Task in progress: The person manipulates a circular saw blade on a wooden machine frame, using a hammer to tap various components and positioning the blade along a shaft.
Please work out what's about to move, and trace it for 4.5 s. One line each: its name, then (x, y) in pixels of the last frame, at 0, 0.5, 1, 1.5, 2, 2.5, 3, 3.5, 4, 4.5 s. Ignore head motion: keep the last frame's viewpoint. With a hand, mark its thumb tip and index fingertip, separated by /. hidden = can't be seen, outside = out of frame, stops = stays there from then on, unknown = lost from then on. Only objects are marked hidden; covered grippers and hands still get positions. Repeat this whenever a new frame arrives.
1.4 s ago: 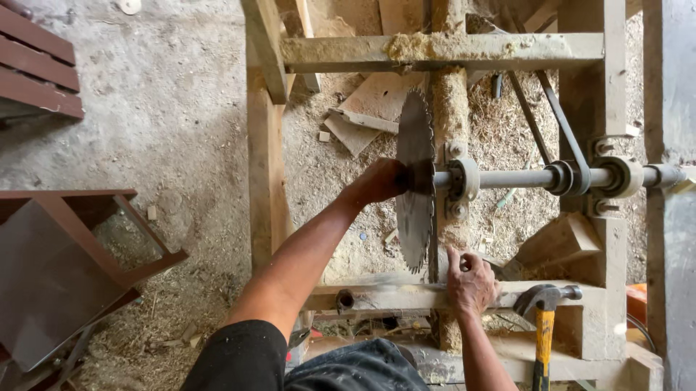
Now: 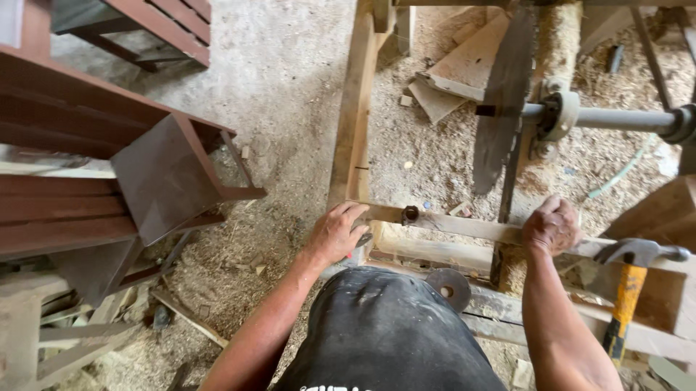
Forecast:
round metal flange washer: (447, 291) (447, 291) (443, 286) (469, 245) (437, 215) (421, 173) (421, 146) (461, 131) (487, 132) (489, 138)
left hand: (369, 226)/(369, 204) (420, 232)/(419, 217) (414, 234)/(418, 212) (407, 216)/(407, 199) (439, 250)/(431, 177) (391, 155)/(438, 178) (414, 129)/(430, 147) (474, 117)/(475, 122) (481, 126)/(475, 124) (483, 122)/(463, 134)
right hand: (557, 198)/(548, 208) (548, 205)/(545, 211) (448, 283)/(465, 265) (494, 242)/(491, 233) (461, 210)/(459, 203) (542, 217)/(548, 223) (522, 216)/(530, 221) (519, 223)/(524, 226) (520, 228)/(524, 230) (558, 183)/(550, 186)

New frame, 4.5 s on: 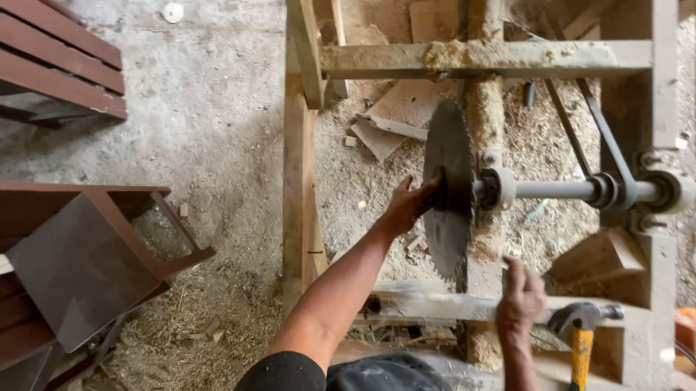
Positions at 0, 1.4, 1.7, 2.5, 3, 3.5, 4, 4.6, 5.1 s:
dark metal arbor nut: (373, 304) (373, 304) (373, 304) (373, 304) (373, 304) (375, 294) (378, 245) (406, 179) (408, 183)
left hand: (432, 181)/(414, 181) (431, 185)/(417, 176) (435, 184)/(425, 174) (428, 189)/(433, 176) (383, 213)/(362, 188) (369, 313)/(370, 287) (387, 261)/(383, 242) (412, 184)/(409, 166) (410, 174)/(415, 177)
right hand: (511, 262)/(504, 255) (505, 247)/(503, 260) (502, 250)/(500, 266) (505, 251)/(501, 264) (509, 252)/(502, 261) (509, 251)/(504, 254) (501, 251)/(493, 257) (497, 254)/(495, 257) (495, 257)/(493, 258)

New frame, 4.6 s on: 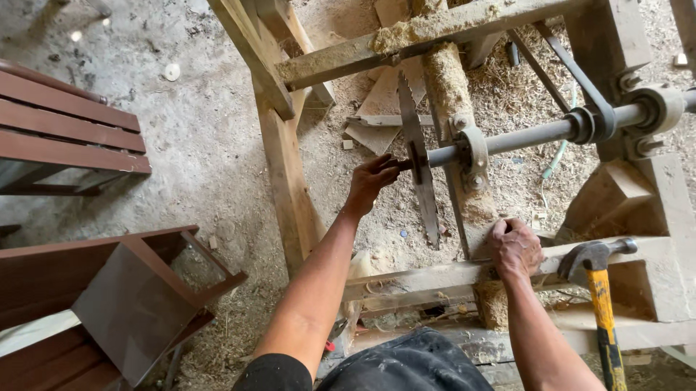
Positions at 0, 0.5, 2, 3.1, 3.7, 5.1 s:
left hand: (393, 169)/(391, 154) (390, 160)/(397, 163) (392, 159)/(398, 164) (388, 158)/(386, 157) (385, 175)/(396, 179) (381, 177)/(379, 164)

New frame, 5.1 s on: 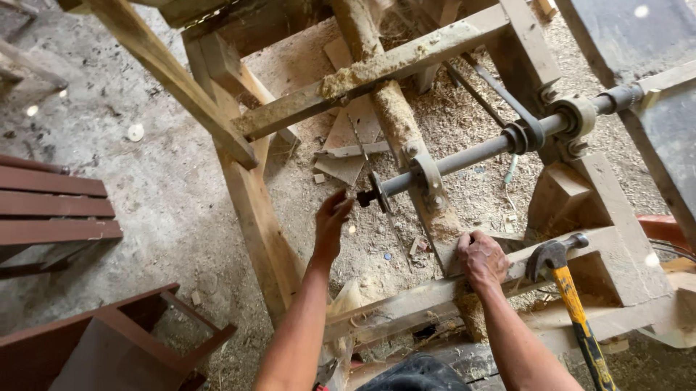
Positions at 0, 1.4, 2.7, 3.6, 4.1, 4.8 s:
circular saw blade: (378, 192) (378, 192) (378, 192) (378, 192) (378, 192) (368, 176)
dark metal arbor nut: (363, 199) (366, 204) (371, 201) (373, 204) (370, 205) (374, 185)
left hand: (348, 209)/(345, 197) (360, 210)/(360, 200) (372, 204)/(369, 190) (371, 199)/(372, 194) (368, 208)/(357, 188) (373, 211)/(373, 205)
right hand: (477, 242)/(470, 249) (468, 246)/(472, 258) (473, 244)/(479, 252) (471, 242)/(474, 249) (449, 245)/(461, 225) (393, 224)/(396, 218)

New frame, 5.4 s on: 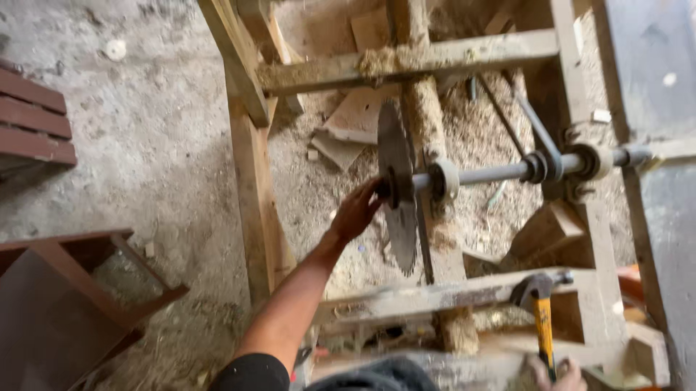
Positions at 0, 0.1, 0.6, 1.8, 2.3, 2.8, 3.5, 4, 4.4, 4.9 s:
dark metal arbor nut: (383, 189) (383, 202) (387, 200) (388, 205) (391, 205) (402, 201) stops
yellow-handled claw hammer: (544, 327) (543, 343) (598, 380) (395, 240) (394, 231) (410, 259) (399, 220) (402, 219) (399, 212) (394, 211)
left hand: (383, 203)/(383, 182) (385, 207)/(383, 186) (388, 194)/(388, 193) (383, 194)/(400, 190) (389, 193)/(405, 196) (397, 193)/(413, 198) (401, 191)/(415, 197) (411, 194)/(417, 200) (413, 198)/(419, 206) (409, 190)/(417, 202)
right hand: (537, 353)/(551, 341) (534, 363)/(551, 353) (508, 368)/(538, 355) (380, 288)/(402, 263) (381, 270)/(395, 251) (385, 289)/(412, 265) (385, 253)/(404, 221) (388, 263)/(408, 230) (391, 259)/(409, 222) (384, 255)/(402, 214)

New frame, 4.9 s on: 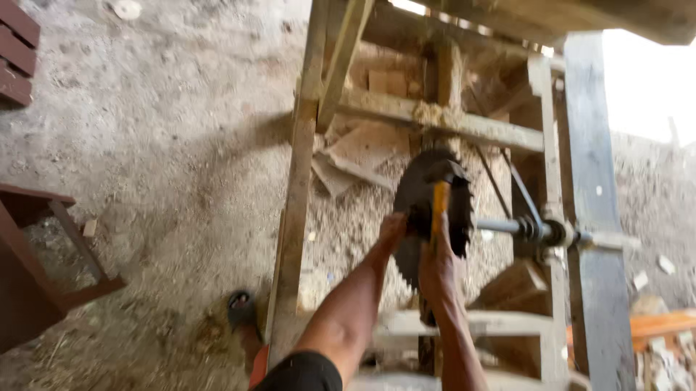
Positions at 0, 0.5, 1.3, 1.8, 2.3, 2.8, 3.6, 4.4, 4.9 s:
yellow-handled claw hammer: (439, 215) (434, 207) (528, 322) (486, 371) (498, 374) (498, 374) (498, 374) outside outside
left hand: (410, 214)/(415, 225) (417, 236)/(413, 234) (392, 229)/(397, 228) (377, 221)/(379, 220) (370, 284)/(366, 273) (353, 288)/(348, 274) (353, 292)/(348, 278) (417, 244)/(391, 227) (434, 207)/(422, 207)
right hand: (428, 249)/(448, 218) (426, 244)/(438, 208) (497, 363)/(515, 345) outside (423, 287)/(439, 276) (439, 258)/(436, 263) (458, 332)/(479, 319) (478, 390)/outside outside

